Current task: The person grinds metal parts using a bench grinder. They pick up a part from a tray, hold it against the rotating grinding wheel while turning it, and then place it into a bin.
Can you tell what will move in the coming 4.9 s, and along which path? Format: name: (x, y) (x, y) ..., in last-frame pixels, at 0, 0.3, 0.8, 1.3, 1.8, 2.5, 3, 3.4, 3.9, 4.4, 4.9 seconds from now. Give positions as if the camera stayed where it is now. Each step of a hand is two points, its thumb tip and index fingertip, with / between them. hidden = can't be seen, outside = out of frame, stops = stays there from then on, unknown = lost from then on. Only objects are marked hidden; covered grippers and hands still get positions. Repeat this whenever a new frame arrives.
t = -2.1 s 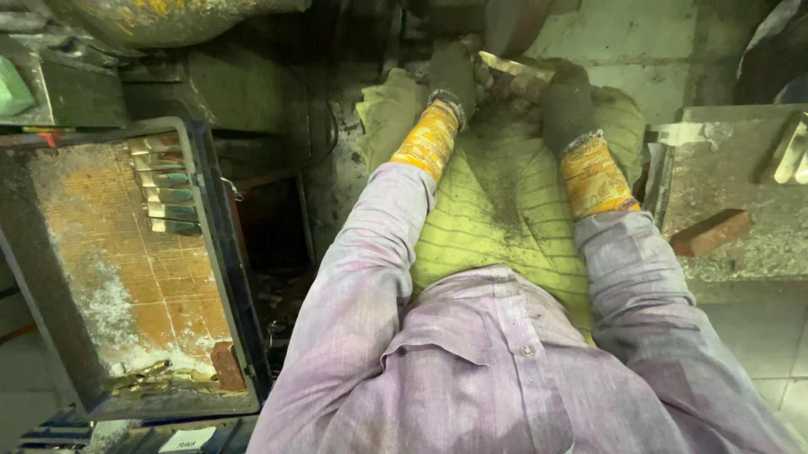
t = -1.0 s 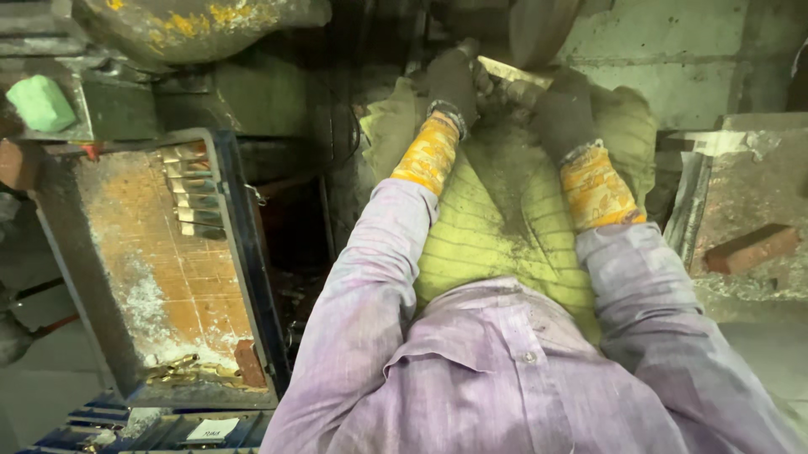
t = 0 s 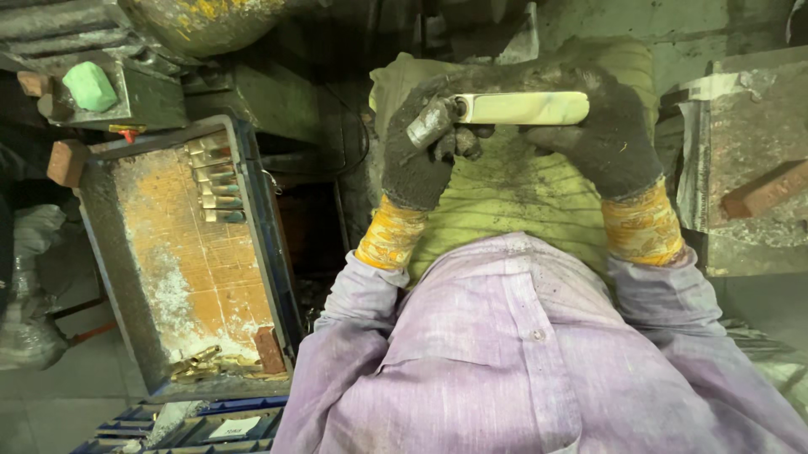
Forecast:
brass lever handle: (521, 108) (528, 110) (541, 119) (546, 122) (545, 120) (546, 97) (533, 79) (536, 67) (531, 53) (538, 63) (530, 76)
left hand: (439, 104)/(450, 80) (455, 109)/(460, 82) (484, 122)/(488, 91) (495, 126)/(495, 93) (488, 131)/(498, 95) (489, 70)/(514, 57) (502, 62)/(516, 50) (514, 78)/(512, 62) (497, 57)/(506, 66) (518, 50)/(517, 48) (479, 33)/(484, 66)
right hand: (523, 133)/(551, 71) (528, 136)/(546, 83) (538, 148)/(543, 121) (541, 152)/(558, 110) (550, 147)/(545, 147) (549, 141)/(562, 102) (519, 117)/(530, 115) (522, 92)/(527, 90) (530, 93)/(535, 78) (545, 67)/(543, 84) (534, 105)/(532, 109)

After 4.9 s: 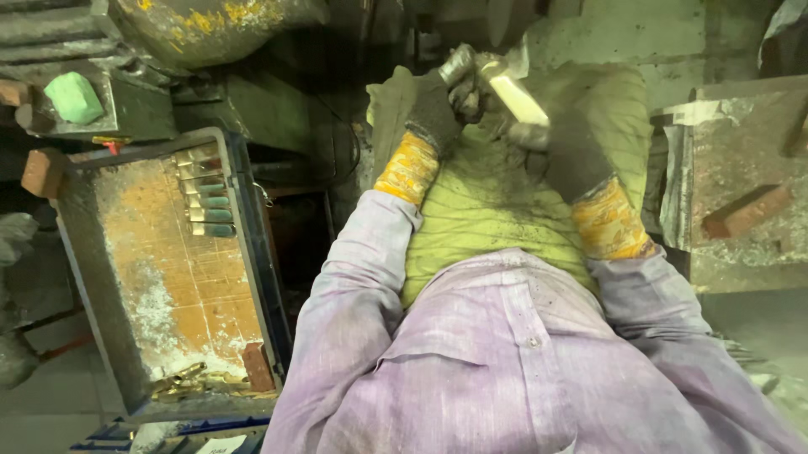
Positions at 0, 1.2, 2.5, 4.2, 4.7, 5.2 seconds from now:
brass lever handle: (514, 95) (665, 60) outside outside stops
reddish-brown polishing compound bar: (746, 211) (746, 211) hidden outside outside (677, 53)
left hand: (465, 50)/(470, 83) (525, 85)/(511, 82) (581, 53)/(585, 76) (595, 26)/(591, 56) (558, 45)/(566, 75) (542, 72)/(532, 84)
right hand: (516, 124)/(514, 127) (649, 130)/(657, 128) outside outside outside (721, 60)/(683, 21)

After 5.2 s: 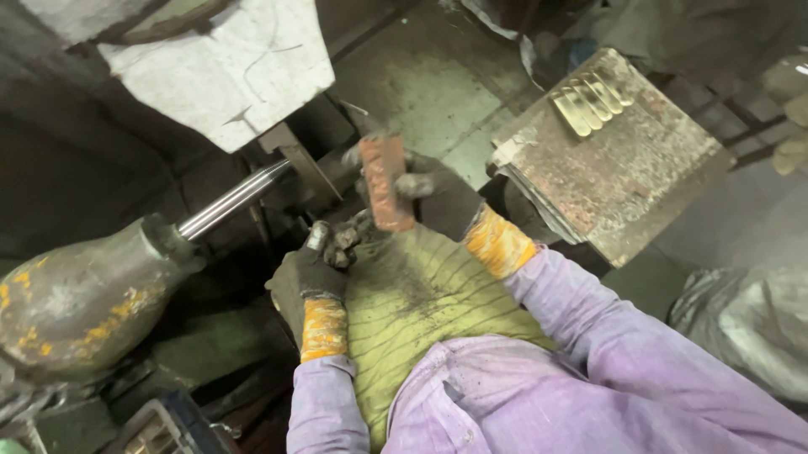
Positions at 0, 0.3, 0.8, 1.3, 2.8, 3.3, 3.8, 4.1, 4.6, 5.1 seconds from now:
reddish-brown polishing compound bar: (386, 183) (346, 237) (342, 235) (344, 233) (565, 196) stops
left hand: (331, 231)/(335, 238) (314, 238)/(319, 225) (317, 230)/(327, 239) (314, 225)/(327, 229) (324, 215)/(344, 220) (325, 219)/(344, 223) (326, 211)/(349, 220) (308, 217)/(338, 221) (248, 263)/(271, 252) (161, 393)/(184, 374)
right hand: (405, 179)/(376, 164) (339, 241)/(328, 223) (329, 228)/(330, 230) (331, 235)/(326, 229) (585, 173)/(603, 183) (598, 176)/(612, 191) (555, 158)/(577, 141) (410, 165)/(413, 142) (305, 263)/(307, 261) (325, 271)/(326, 263)

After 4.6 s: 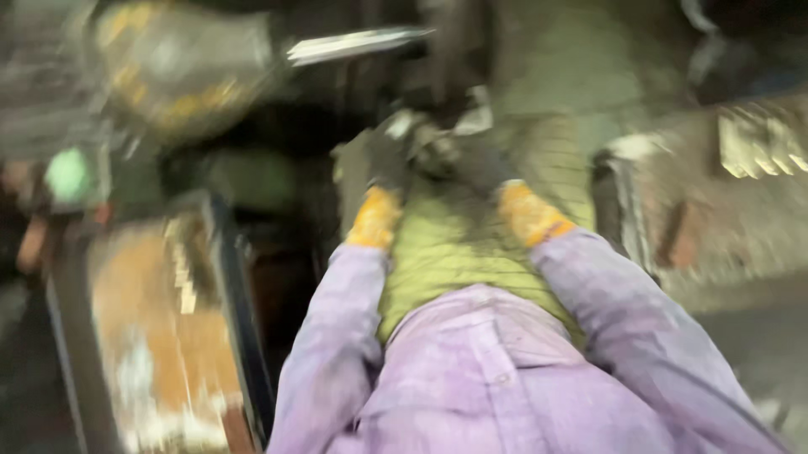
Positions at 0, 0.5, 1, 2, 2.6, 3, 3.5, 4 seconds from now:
left hand: (402, 114)/(423, 118) (276, 174)/(295, 172) (164, 288)/(181, 290) (236, 274)/(232, 276) (228, 278)/(225, 276) (228, 268)/(226, 269) (228, 269)/(230, 267) (216, 276)/(204, 274)
right hand: (440, 148)/(437, 149) (450, 167)/(451, 160) (449, 169)/(449, 168) (451, 165)/(453, 166) (445, 164)/(448, 171) (444, 162)/(449, 170) (445, 157)/(448, 163) (441, 157)/(441, 146)

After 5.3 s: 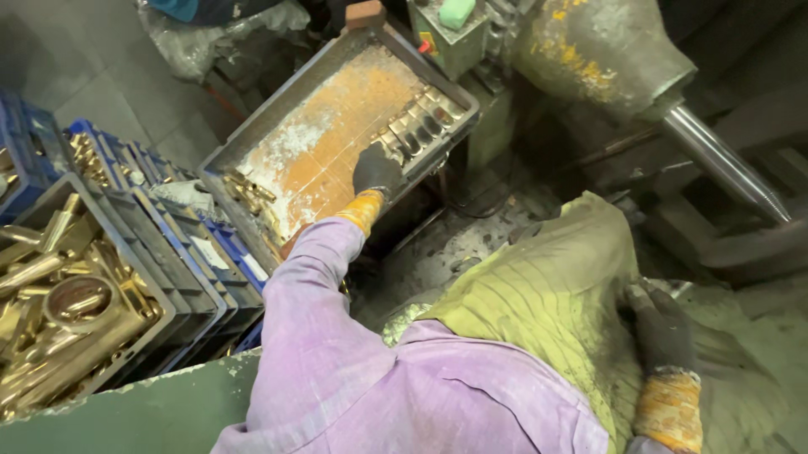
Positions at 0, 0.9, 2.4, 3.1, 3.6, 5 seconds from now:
left hand: (396, 156)/(386, 154) (411, 159)/(396, 158) (413, 52)/(408, 55) (452, 34)/(441, 33) (454, 37)/(450, 40) (510, 57)/(513, 54)
right hand: (636, 292)/(631, 288) (628, 322)/(622, 321) (650, 256)/(639, 271) (657, 254)/(641, 261) (661, 253)/(660, 248) (682, 242)/(680, 245)

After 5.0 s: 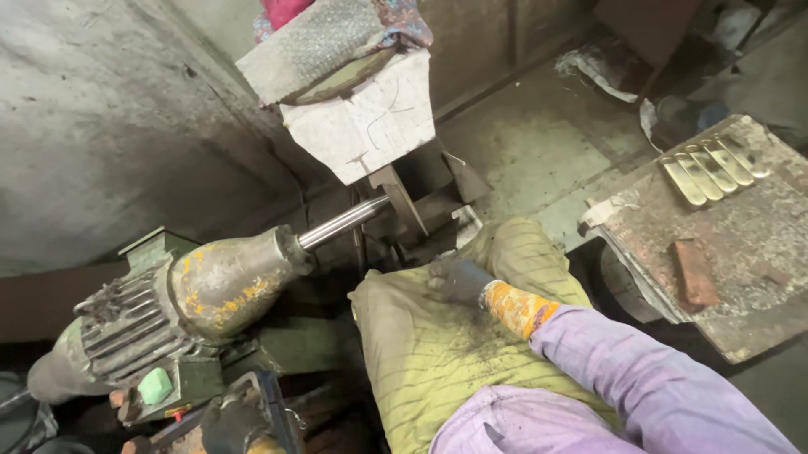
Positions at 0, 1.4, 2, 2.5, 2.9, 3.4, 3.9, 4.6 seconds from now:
brass lever handle: hidden (473, 248) (456, 274) (461, 256) (455, 249) stops
left hand: (242, 387)/(242, 380) (398, 298)/(379, 285) (421, 273)/(428, 270) (424, 257)/(434, 253) (429, 254)/(436, 250) (432, 256)/(440, 258) (433, 250)/(442, 262) (429, 246)/(436, 250)
right hand: (430, 282)/(435, 278) (457, 281)/(464, 271) (434, 313)/(438, 271) (447, 280)/(453, 269) (444, 269)/(458, 266) (433, 266)/(440, 256) (437, 261)/(447, 252) (430, 261)/(440, 257)

